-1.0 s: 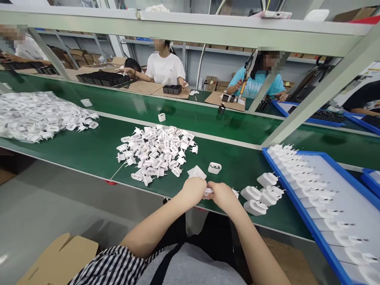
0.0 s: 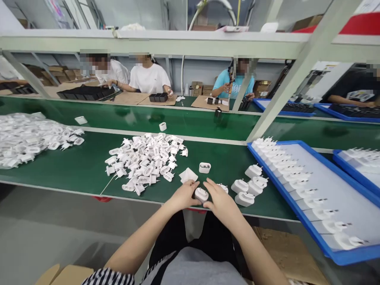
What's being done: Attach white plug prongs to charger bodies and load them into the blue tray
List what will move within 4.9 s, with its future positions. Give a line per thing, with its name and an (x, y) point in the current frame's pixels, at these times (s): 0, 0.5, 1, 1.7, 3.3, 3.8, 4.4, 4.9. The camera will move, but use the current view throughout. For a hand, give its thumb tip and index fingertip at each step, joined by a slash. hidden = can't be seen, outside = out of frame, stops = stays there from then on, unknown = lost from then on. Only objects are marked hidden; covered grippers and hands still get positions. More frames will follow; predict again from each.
white charger body: (201, 195) (231, 197) (235, 194) (244, 197) hidden hidden hidden hidden
group of white chargers: (249, 187) (250, 188) (251, 181) (253, 181) (259, 179) stops
left hand: (203, 202)/(201, 183) (237, 209)/(227, 174) (242, 208)/(239, 181) (248, 209)/(237, 170) (263, 194)/(242, 161) unknown
right hand: (211, 200)/(205, 187) (245, 198)/(260, 183) (248, 187)/(259, 176) unknown

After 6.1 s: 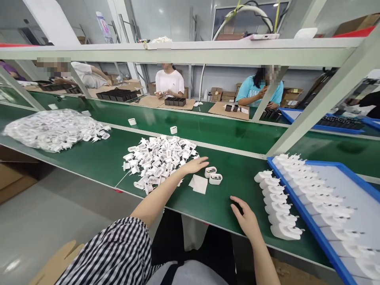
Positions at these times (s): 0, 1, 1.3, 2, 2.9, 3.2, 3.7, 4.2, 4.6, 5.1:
white charger body: (216, 179) (215, 180) (222, 182) (223, 186) (223, 191) (233, 199) (246, 198) stops
white charger body: (173, 130) (173, 130) (173, 130) (173, 130) (173, 130) (219, 134) (220, 149) (226, 160) (226, 165) (226, 165)
white plug prong cap: hidden (227, 183) (232, 183) (224, 183) (226, 187) (234, 197) (249, 195) hidden hidden hidden
left hand: (204, 163)/(207, 159) (217, 193)/(212, 175) (221, 185)/(218, 177) (220, 190)/(221, 179) (221, 184)/(222, 177) (220, 134)/(216, 130) (219, 148)/(223, 146) (229, 162)/(224, 162) (200, 158)/(201, 154) (204, 162)/(205, 163)
right hand: (232, 204)/(229, 197) (225, 181)/(226, 182) (230, 178)/(232, 178) (227, 184)/(223, 182) (226, 190)/(222, 185) (236, 201)/(233, 194) (247, 196)/(247, 194) (252, 197)/(259, 185) (242, 196)/(243, 185) (213, 167)/(212, 158)

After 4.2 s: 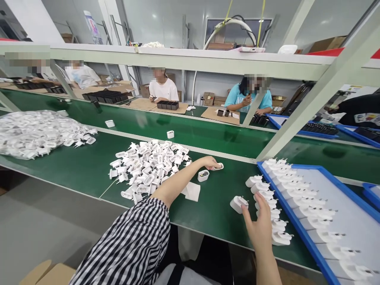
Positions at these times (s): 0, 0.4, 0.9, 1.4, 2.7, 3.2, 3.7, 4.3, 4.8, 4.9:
white charger body: (203, 175) (203, 175) (203, 176) (205, 180) (204, 181) (212, 204) (214, 197) (215, 189) hidden hidden
white charger body: (218, 166) (219, 171) (219, 171) (219, 171) (219, 171) (219, 171) (219, 171) (219, 171) (199, 185) (199, 186)
white charger body: (170, 134) (170, 134) (170, 134) (170, 134) (170, 134) (170, 134) (216, 136) (218, 172) stops
white plug prong cap: hidden (189, 164) (196, 164) (206, 179) (203, 178) hidden hidden hidden hidden hidden
white plug prong cap: hidden hidden hidden hidden hidden hidden hidden hidden (198, 169) (203, 180)
left hand: (221, 167)/(217, 168) (193, 164)/(194, 160) (197, 168)/(198, 169) (205, 174)/(202, 185) (202, 184)/(202, 180) (210, 151)/(208, 147) (215, 142)/(212, 140) (182, 174)/(186, 167) (194, 166)/(194, 169) (198, 171)/(198, 176)
right hand: (244, 204)/(251, 191) (234, 204)/(235, 193) (206, 174)/(205, 164) (204, 185)/(199, 170) (204, 182)/(202, 180) (215, 203)/(211, 197) unknown

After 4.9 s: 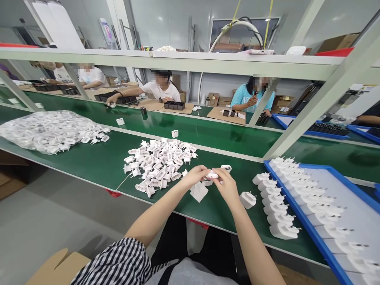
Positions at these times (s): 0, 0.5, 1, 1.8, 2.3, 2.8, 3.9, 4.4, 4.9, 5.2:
white charger body: (207, 181) (207, 181) (207, 182) (215, 188) stops
white charger body: (226, 169) (226, 169) (226, 169) (226, 169) (225, 169) (225, 168) (243, 178) stops
white charger body: (175, 133) (175, 133) (175, 133) (175, 133) (175, 133) (175, 133) (222, 152) (207, 172) stops
white plug prong cap: hidden hidden hidden (219, 171) (226, 166) (226, 166) hidden hidden hidden hidden
left hand: (207, 167)/(207, 171) (208, 182)/(207, 176) (204, 186)/(204, 183) (215, 165)/(213, 169) (226, 171)/(226, 167) (228, 169)/(223, 168) (221, 160)/(221, 155) (188, 164)/(190, 157) (206, 166)/(209, 162) (206, 176)/(205, 168)
right hand: (212, 177)/(209, 169) (210, 179)/(205, 175) (209, 183)/(207, 181) (222, 172)/(217, 168) (228, 167)/(225, 165) (229, 167)/(225, 167) (247, 181)/(244, 170) (232, 192)/(227, 181) unknown

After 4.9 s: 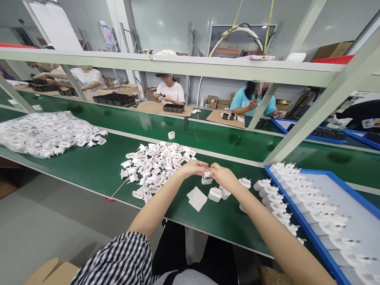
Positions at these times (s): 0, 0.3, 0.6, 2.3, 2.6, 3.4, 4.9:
white charger body: (207, 180) (206, 178) (208, 177) hidden (233, 176) stops
white charger body: (172, 135) (172, 135) (172, 135) (172, 135) (172, 135) (203, 179) (207, 186)
white plug prong cap: hidden hidden hidden hidden (192, 155) (206, 175) hidden
left hand: (206, 172)/(209, 167) (206, 182)/(205, 173) (207, 182)/(203, 179) (184, 162)/(187, 161) (192, 153)/(193, 154) (206, 185)/(203, 174) (200, 197)/(207, 189)

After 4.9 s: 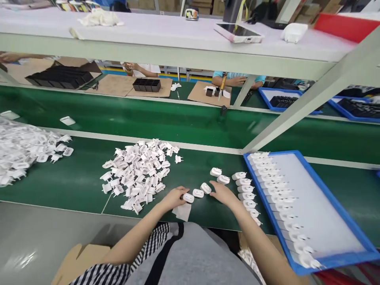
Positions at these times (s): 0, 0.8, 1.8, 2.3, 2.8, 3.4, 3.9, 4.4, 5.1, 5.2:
group of white chargers: (247, 196) (247, 196) (247, 196) (247, 196) (249, 198) (248, 212) (323, 235) (315, 244) hidden hidden
white charger: hidden hidden (234, 197) (233, 199) (236, 203) (240, 190) stops
stack of white chargers: hidden (223, 188) (299, 218) (302, 218) (302, 218) (302, 218) hidden hidden hidden hidden
left hand: (184, 200)/(190, 189) (221, 197)/(221, 170) (229, 193)/(223, 179) (228, 204)/(227, 195) (233, 208)/(231, 200) (246, 226)/(238, 198) (309, 248)/(298, 210) (310, 258)/(302, 254) (326, 244)/(324, 248) (325, 245)/(323, 247)
right hand: (212, 194)/(208, 182) (228, 190)/(223, 174) (303, 215)/(291, 207) (324, 217)/(312, 206) (258, 230)/(251, 197) (253, 228)/(247, 197) (321, 252)/(315, 212) (330, 262)/(315, 232) (313, 258)/(307, 240) (311, 254)/(307, 238)

